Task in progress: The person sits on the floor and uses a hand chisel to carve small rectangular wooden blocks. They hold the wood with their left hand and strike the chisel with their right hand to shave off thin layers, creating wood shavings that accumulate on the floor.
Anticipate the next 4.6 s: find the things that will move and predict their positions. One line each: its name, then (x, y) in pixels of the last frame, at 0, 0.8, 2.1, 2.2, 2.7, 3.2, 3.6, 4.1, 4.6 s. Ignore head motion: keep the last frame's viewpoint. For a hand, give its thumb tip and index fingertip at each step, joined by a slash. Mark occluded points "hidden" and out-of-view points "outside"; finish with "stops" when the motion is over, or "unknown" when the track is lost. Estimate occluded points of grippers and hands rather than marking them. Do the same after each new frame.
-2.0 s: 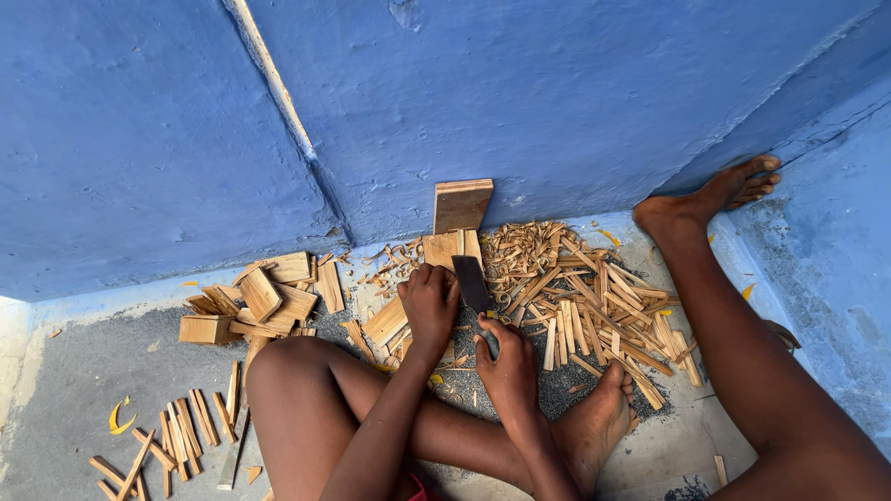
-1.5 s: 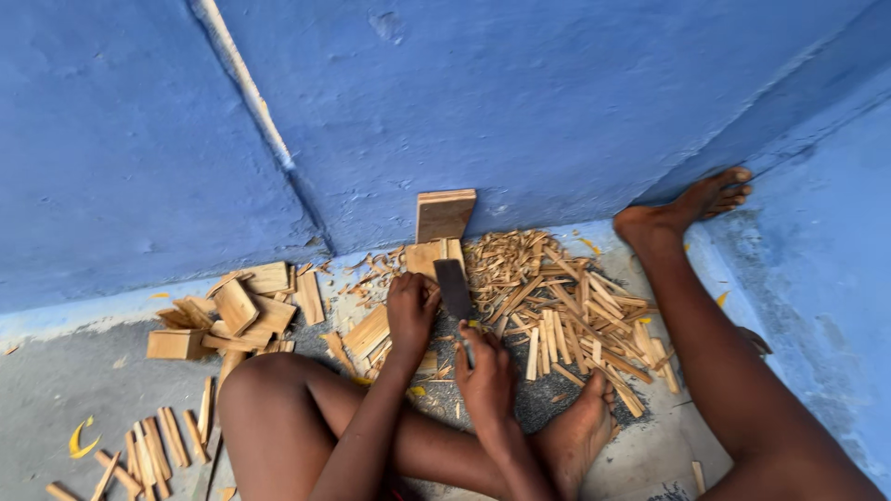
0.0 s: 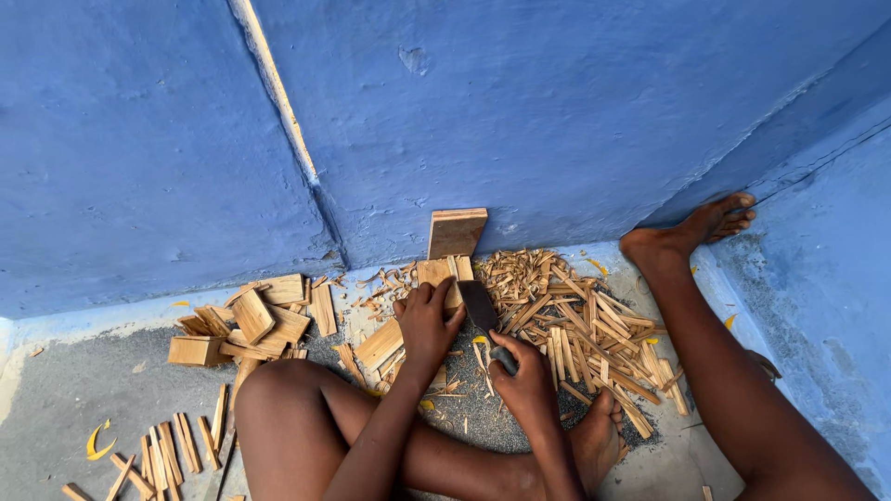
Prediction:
wide flat chisel with grey handle: (487, 324) (475, 323) (480, 313) (503, 320) (504, 316) (507, 316) (496, 314) (492, 325) (479, 324)
left hand: (462, 306)/(449, 278) (457, 308)/(427, 259) (467, 315)/(431, 268) (470, 311)/(434, 263) (444, 281)/(437, 284) (473, 294)/(455, 271) (474, 292)/(452, 257) (470, 316)/(443, 289) (461, 311)/(444, 287)
right hand: (493, 365)/(493, 335) (479, 362)/(483, 336) (486, 341)/(485, 322) (510, 330)/(508, 313) (504, 335)/(505, 318) (506, 335)/(508, 318) (495, 341)/(496, 323) (498, 352)/(499, 335) (484, 356)/(486, 338)

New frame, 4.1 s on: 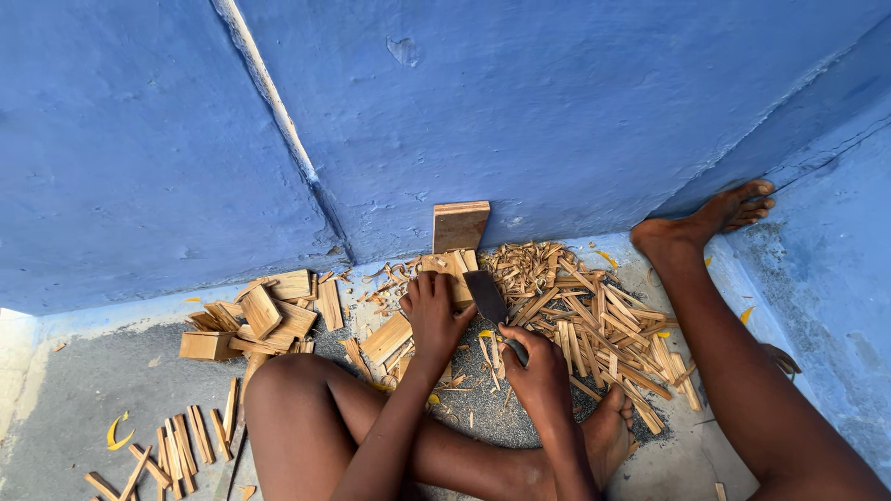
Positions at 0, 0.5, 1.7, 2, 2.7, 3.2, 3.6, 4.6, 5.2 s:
wide flat chisel with grey handle: (496, 317) (483, 316) (482, 328) (474, 315) (482, 317) (474, 305) (480, 326) (470, 301) (473, 316)
left hand: (475, 308)/(448, 281) (467, 303)/(449, 279) (463, 299)/(425, 255) (465, 304)/(426, 262) (464, 300)/(428, 258) (464, 303)/(427, 259) (461, 309)/(434, 254) (463, 309)/(475, 262) (451, 308)/(478, 273)
right hand: (503, 345)/(503, 328) (488, 349)/(490, 331) (489, 361)/(489, 343) (480, 344)/(479, 326) (490, 352)/(489, 333) (481, 338)/(480, 321) (488, 365)/(492, 335) (477, 328)/(481, 307) (479, 355)/(482, 327)

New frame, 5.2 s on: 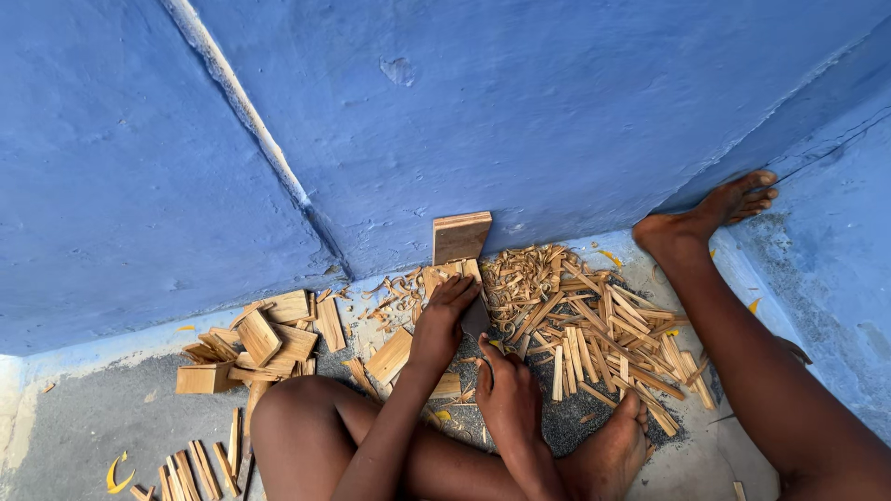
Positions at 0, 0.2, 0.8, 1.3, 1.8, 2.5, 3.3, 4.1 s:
wide flat chisel with grey handle: (476, 327) (476, 326) (471, 316) (474, 314) (522, 316) (490, 332) (488, 327) (483, 310)
left hand: (453, 320)/(479, 284) (459, 316)/(480, 284) (471, 315)/(480, 290) (474, 329)/(481, 287) (471, 313)/(458, 276) (478, 314)/(456, 251) (473, 326)/(487, 296) (475, 323)/(482, 279)
right hand: (484, 367)/(486, 338) (482, 366)/(483, 340) (477, 354)/(480, 332) (482, 347)/(483, 325) (523, 341)/(522, 322) (501, 366)/(502, 345) (497, 364)/(496, 343) (491, 349)/(492, 328)

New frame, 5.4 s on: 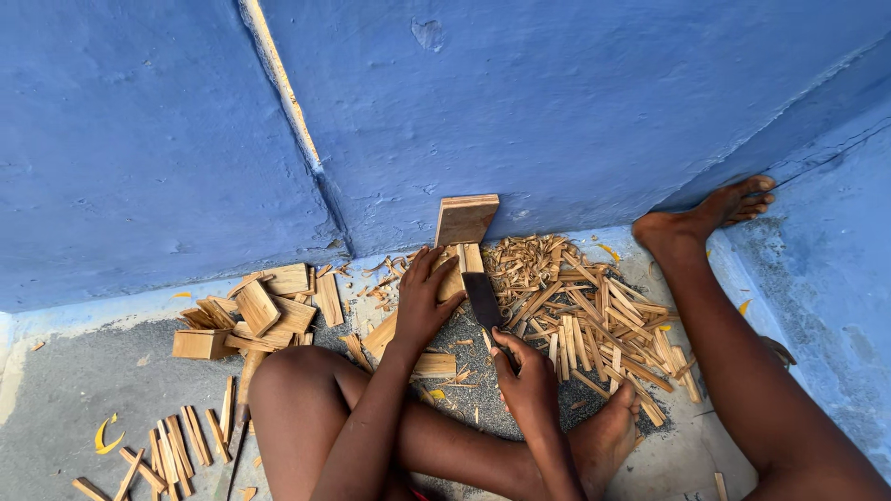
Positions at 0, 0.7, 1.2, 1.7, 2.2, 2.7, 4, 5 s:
wide flat chisel with grey handle: (489, 321) (481, 323) (481, 323) (482, 325) (480, 330) (481, 324) (534, 331) (524, 338)
thin pale wooden strip: (462, 262) (457, 265) (464, 272) (464, 272) (464, 272) (464, 272) (464, 272) (481, 277)
left hand: (465, 295)/(454, 257) (462, 302)/(451, 257) (453, 332)/(472, 286) (472, 331)/(479, 288) (468, 330)/(478, 288) (469, 338)/(477, 292) (459, 295)/(450, 273) (463, 284)/(463, 275)
right hand: (494, 356)/(495, 337) (485, 358)/(488, 335) (481, 354)/(486, 334) (482, 361)/(485, 344) (482, 367)/(486, 348) (484, 367)/(487, 351) (547, 346)/(538, 326) (532, 357)/(528, 339)

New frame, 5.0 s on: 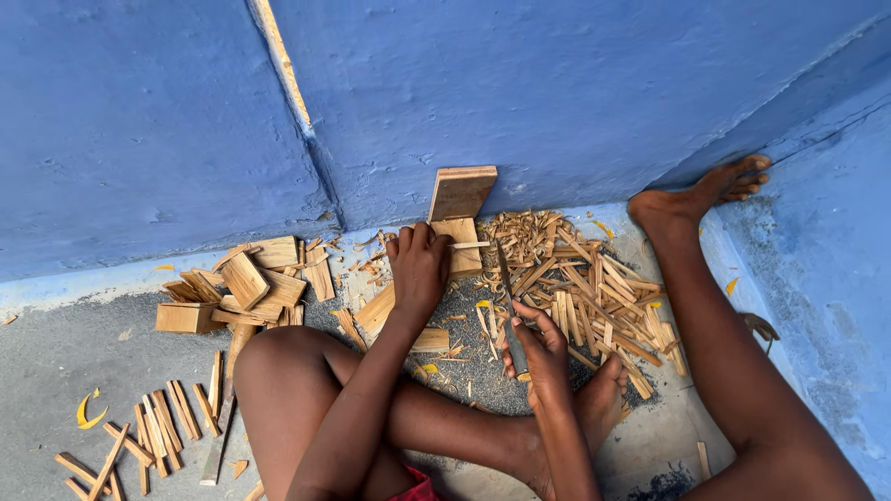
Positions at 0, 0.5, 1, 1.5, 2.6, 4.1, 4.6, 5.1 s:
wide flat chisel with grey handle: (508, 303) (518, 301) (510, 306) (504, 304) (484, 301) (469, 290) (528, 300) (605, 364)
thin pale wooden strip: (466, 245) (454, 229) (467, 235) (451, 240) (456, 241) (449, 232) (450, 233) (294, 331)
left hand: (447, 249)/(448, 240) (454, 261)/(453, 244) (463, 268)/(461, 246) (457, 266)/(446, 246) (459, 272)/(437, 230) (451, 275)/(424, 219) (451, 266)/(443, 243) (330, 319)/(318, 299)
right hand: (515, 322)/(512, 305) (519, 325)/(518, 308) (499, 337)/(518, 305) (497, 340)/(515, 303) (490, 337)/(491, 310) (755, 178)/(725, 185) (731, 171)/(738, 197) (758, 177)/(746, 199)

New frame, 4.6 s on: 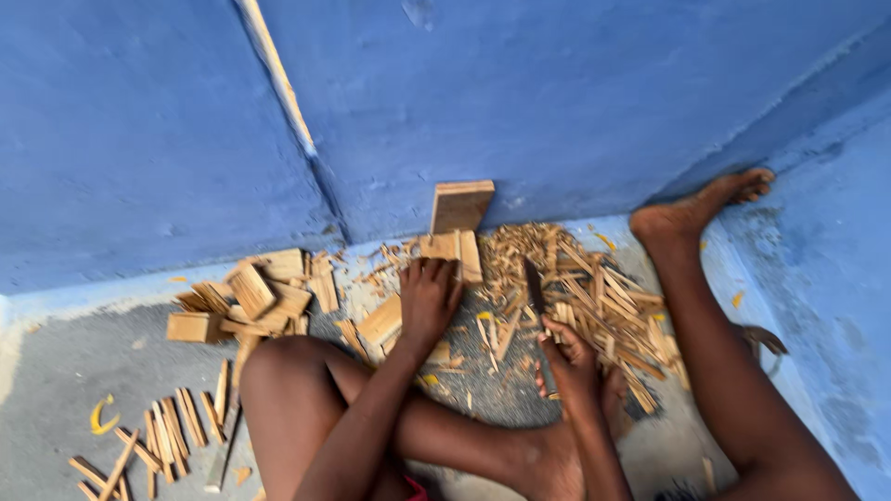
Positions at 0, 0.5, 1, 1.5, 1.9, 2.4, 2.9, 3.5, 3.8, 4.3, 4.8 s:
wide flat chisel with grey handle: (539, 317) (618, 383) (593, 374) (666, 389) (630, 365) (665, 388) (646, 378) (633, 387) (638, 384) (628, 383) (560, 375)
thin pale wooden strip: (458, 253) (308, 350) (140, 459) (150, 460) stops
left hand: (459, 285)/(451, 262) (341, 338)/(331, 319) (162, 479)/(141, 481) (355, 448)/(345, 438) (573, 338)/(576, 317) (576, 338)/(585, 326) (588, 337)/(606, 323) (458, 249)/(446, 251) (476, 259)/(453, 245) (482, 297)/(474, 265) (477, 297)/(467, 263)
right hand: (738, 188)/(750, 212) (766, 193)/(758, 215) (773, 186)/(751, 184) (772, 183)/(755, 192) (783, 174)/(766, 191) (792, 175)/(764, 189) (797, 176)/(762, 192) (779, 180)/(760, 195) (793, 187)/(756, 195) (786, 188)/(760, 200) (748, 172)/(761, 202)

